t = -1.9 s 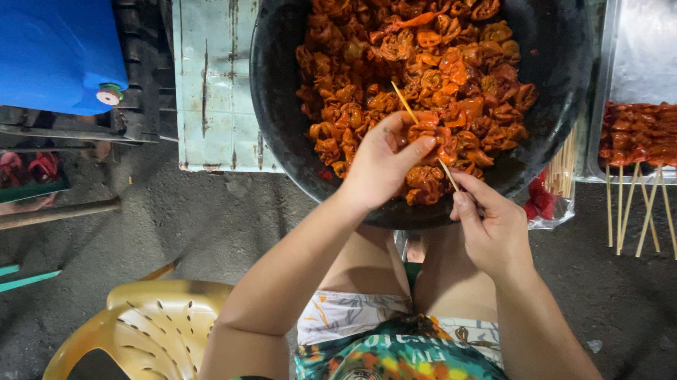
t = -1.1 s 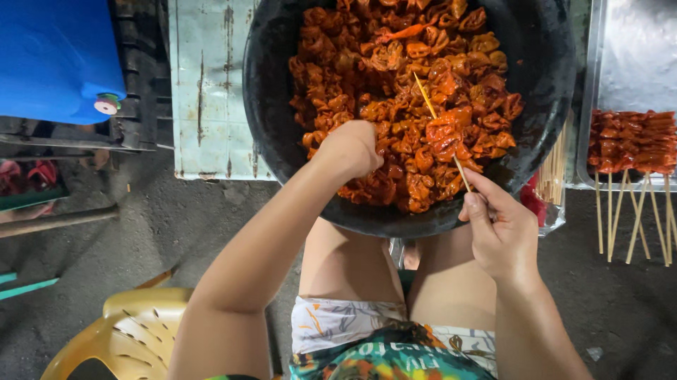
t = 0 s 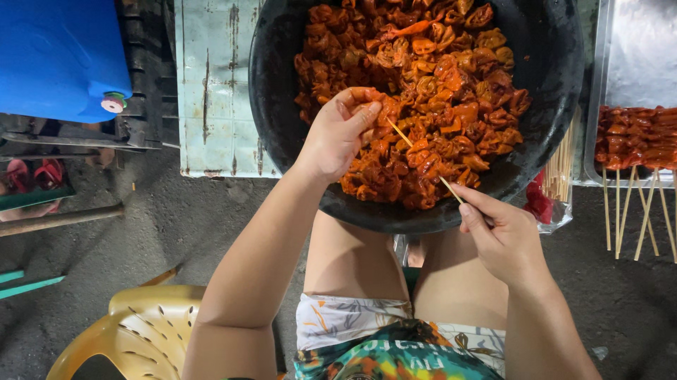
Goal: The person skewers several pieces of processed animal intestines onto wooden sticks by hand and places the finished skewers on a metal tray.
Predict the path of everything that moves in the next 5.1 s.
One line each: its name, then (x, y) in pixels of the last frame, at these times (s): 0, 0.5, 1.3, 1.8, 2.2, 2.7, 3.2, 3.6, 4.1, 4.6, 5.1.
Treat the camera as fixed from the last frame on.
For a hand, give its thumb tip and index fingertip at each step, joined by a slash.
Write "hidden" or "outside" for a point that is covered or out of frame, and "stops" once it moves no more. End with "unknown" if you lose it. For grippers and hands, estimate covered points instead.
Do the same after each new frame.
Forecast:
wooden skewer: (425, 160) (424, 156) (431, 148) (439, 146) (424, 155) (424, 160) (435, 144) (444, 143) (443, 142) (445, 144) (430, 155)
orange marinated intestine piece: (425, 160) (426, 159) (437, 154) (443, 152) (430, 164) (430, 167) (442, 155) (451, 153) (450, 152) (452, 154) (439, 167)
orange marinated intestine piece: (381, 111) (400, 123) (424, 129) (431, 128) (417, 145) (415, 148) (431, 137) (440, 136) (440, 134) (442, 137) (425, 149)
orange marinated intestine piece: hidden hidden hidden hidden (378, 112) (382, 118) (422, 124) (431, 121) (429, 120) (434, 122) (414, 136)
left hand: (373, 102)/(376, 96) (398, 126)/(406, 114) (402, 162)/(406, 135) (391, 152)/(399, 144) (372, 110)/(382, 104) (385, 118)/(389, 105) (385, 139)/(381, 111) (373, 147)/(361, 141) (384, 139)/(392, 132) (386, 117)/(388, 108) (378, 101)/(377, 94)
right hand: (462, 210)/(456, 185) (459, 205)/(453, 182) (463, 200)/(460, 179) (472, 203)/(468, 182) (466, 210)/(461, 187) (463, 210)/(458, 185) (473, 203)/(470, 182) (479, 201)/(476, 180) (478, 201)/(475, 181) (482, 203)/(478, 181) (471, 211)/(467, 188)

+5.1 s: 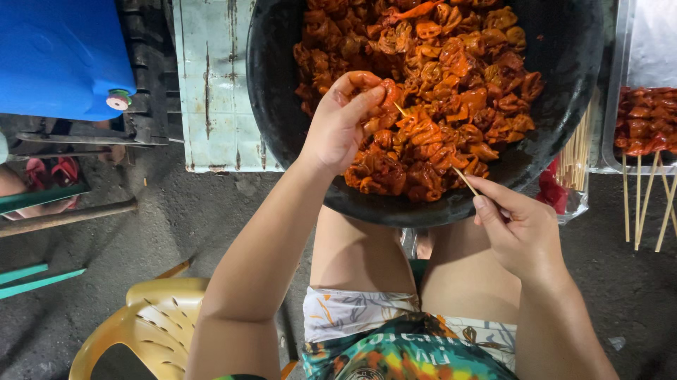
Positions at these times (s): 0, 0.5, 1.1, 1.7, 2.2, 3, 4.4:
wooden skewer: (434, 145) (435, 146) (435, 141) (472, 119) (601, 122) outside hidden
orange marinated intestine piece: (443, 156) (445, 156) (444, 150) (477, 132) (604, 132) outside hidden
orange marinated intestine piece: (428, 138) (432, 139) (432, 134) (472, 111) (601, 110) outside hidden
orange marinated intestine piece: (417, 125) (424, 128) (422, 119) (466, 92) (600, 89) outside hidden
orange marinated intestine piece: (385, 99) (404, 108) (408, 103) (460, 68) (596, 63) outside hidden
left hand: (377, 89)/(376, 81) (396, 111)/(398, 100) (428, 132)/(431, 108) (381, 163)/(377, 145) (379, 154)/(371, 137) (376, 151)/(368, 134) (409, 125)/(406, 104)
right hand: (477, 202)/(473, 178) (477, 200)/(471, 176) (472, 196)/(469, 182) (493, 182)/(483, 175) (612, 189)/(610, 177) outside unknown

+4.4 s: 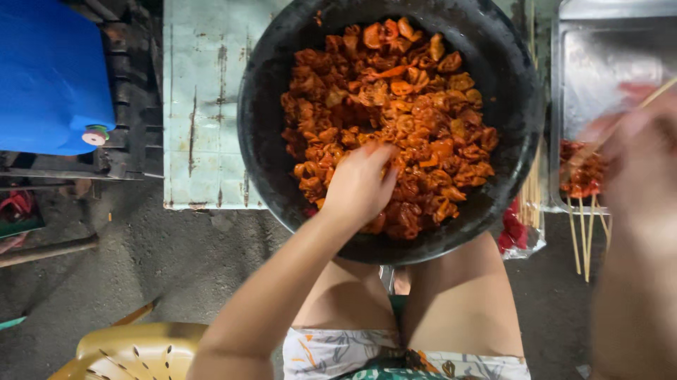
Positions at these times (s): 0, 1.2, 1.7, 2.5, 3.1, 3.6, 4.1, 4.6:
wooden skewer: hidden (438, 200) (437, 207) (422, 210) (400, 187) (407, 173) (410, 176) (414, 173)
orange marinated intestine piece: hidden (401, 163) (404, 171) (387, 168) (401, 176) (413, 181) (419, 182) (421, 181)
left hand: (395, 171)/(391, 153) (399, 157)/(406, 152) (400, 168)/(409, 158) (388, 160)/(395, 158) (390, 171)/(409, 174) (396, 195)/(401, 181) (408, 191)/(408, 184) (405, 202)/(408, 197)

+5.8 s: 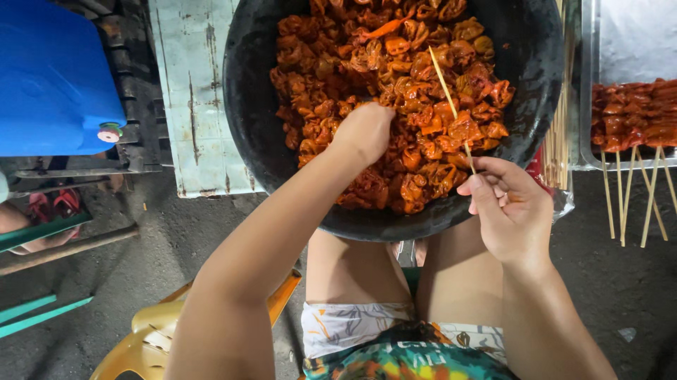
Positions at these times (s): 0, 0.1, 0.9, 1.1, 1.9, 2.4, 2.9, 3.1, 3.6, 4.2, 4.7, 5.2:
wooden skewer: (455, 114) (455, 113) (419, 148) (434, 131) (440, 133) (432, 140) (419, 155) (424, 152) (433, 144) (417, 161) (411, 162) (412, 166)
orange marinated intestine piece: (462, 130) (463, 130) (428, 153) (441, 140) (447, 141) (440, 148) (426, 160) (431, 157) (438, 151) (422, 166) (416, 168) (413, 168)
left hand: (383, 130)/(386, 121) (378, 122)/(382, 116) (352, 125)/(352, 107) (355, 139)/(355, 116) (395, 161)/(395, 118) (368, 163)/(359, 139) (347, 141)/(352, 128) (348, 141)/(350, 126) (404, 166)/(407, 159) (345, 126)/(347, 113) (339, 115)/(343, 108) (369, 132)/(369, 116)
right hand: (474, 179)/(474, 162) (475, 179)/(473, 162) (457, 194)/(452, 174) (467, 185)/(465, 165) (472, 186)/(469, 166) (465, 192)/(463, 173) (459, 200)/(452, 180) (463, 197)/(456, 178) (468, 194)/(464, 176) (459, 202)/(453, 184) (456, 203)/(449, 184) (450, 203)/(443, 183)

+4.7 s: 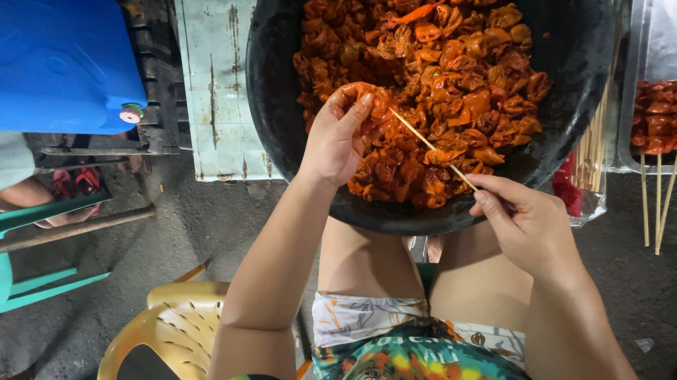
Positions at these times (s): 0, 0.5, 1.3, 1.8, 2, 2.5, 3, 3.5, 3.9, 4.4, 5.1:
wooden skewer: (436, 151) (437, 154) (434, 155) (436, 150) (440, 144) (450, 131) (450, 123) (440, 127) (444, 114) (457, 118) (443, 140)
orange marinated intestine piece: (441, 157) (438, 156) (436, 158) (440, 154) (446, 150) (458, 141) (457, 134) (448, 136) (451, 129) (462, 125) (448, 148)
orange marinated intestine piece: (376, 109) (391, 110) (394, 113) (413, 124) (423, 125) (439, 114) (440, 104) (439, 124) (442, 112) (453, 109) (438, 135)
left hand: (366, 97)/(370, 91) (396, 116)/(397, 100) (386, 105)/(387, 98) (406, 123)/(418, 116) (412, 143)/(418, 129) (398, 181)/(416, 161) (404, 116)/(410, 87) (429, 124)/(437, 112) (410, 146)/(402, 132) (396, 126)/(402, 108) (379, 121)/(379, 111)
right hand: (480, 195)/(474, 176) (474, 195)/(468, 174) (472, 196)/(466, 176) (474, 194)/(467, 175) (477, 193)/(471, 174) (485, 186)/(479, 167) (484, 181)/(479, 161) (474, 180)/(470, 160) (480, 176)/(477, 157) (486, 172)/(482, 150) (482, 187)/(477, 165)

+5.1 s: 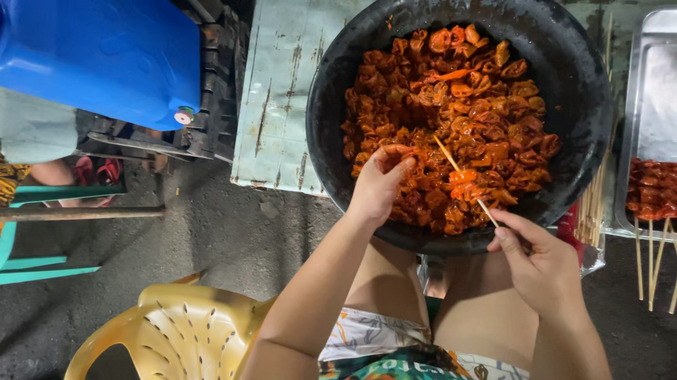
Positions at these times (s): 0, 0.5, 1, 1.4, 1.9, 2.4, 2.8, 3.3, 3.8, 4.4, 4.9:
wooden skewer: (468, 185) (463, 193) (486, 178) (489, 182) (461, 197) (457, 198) (453, 188) (441, 171) (469, 173) (452, 193) (451, 194)
orange marinated intestine piece: (471, 192) (467, 200) (490, 185) (492, 191) (467, 205) (463, 206) (460, 197) (450, 184) (478, 187) (463, 206) (462, 207)
orange marinated intestine piece: (463, 179) (458, 187) (483, 173) (486, 178) (457, 193) (453, 193) (452, 186) (443, 170) (470, 172) (451, 192) (450, 193)
orange marinated intestine piece: hidden hidden hidden hidden (413, 148) (422, 156) (443, 170) (428, 150) (460, 155) (440, 179) (438, 181)
left hand: (411, 159)/(412, 151) (400, 149)/(402, 140) (409, 165)/(416, 157) (420, 175)/(423, 154) (406, 139)/(413, 134) (422, 157)/(423, 151) (446, 179)/(445, 161) (442, 171)/(441, 147) (413, 191)/(414, 187) (402, 142)/(413, 137) (414, 145)/(423, 138)
right hand: (499, 231)/(495, 211) (498, 238)/(493, 217) (512, 233)/(511, 213) (514, 235)/(512, 217) (497, 242)/(492, 223) (491, 243)/(486, 223) (484, 237)/(481, 217) (471, 219)/(467, 203) (496, 226)/(495, 211) (491, 238)/(487, 221) (489, 238)/(483, 221)

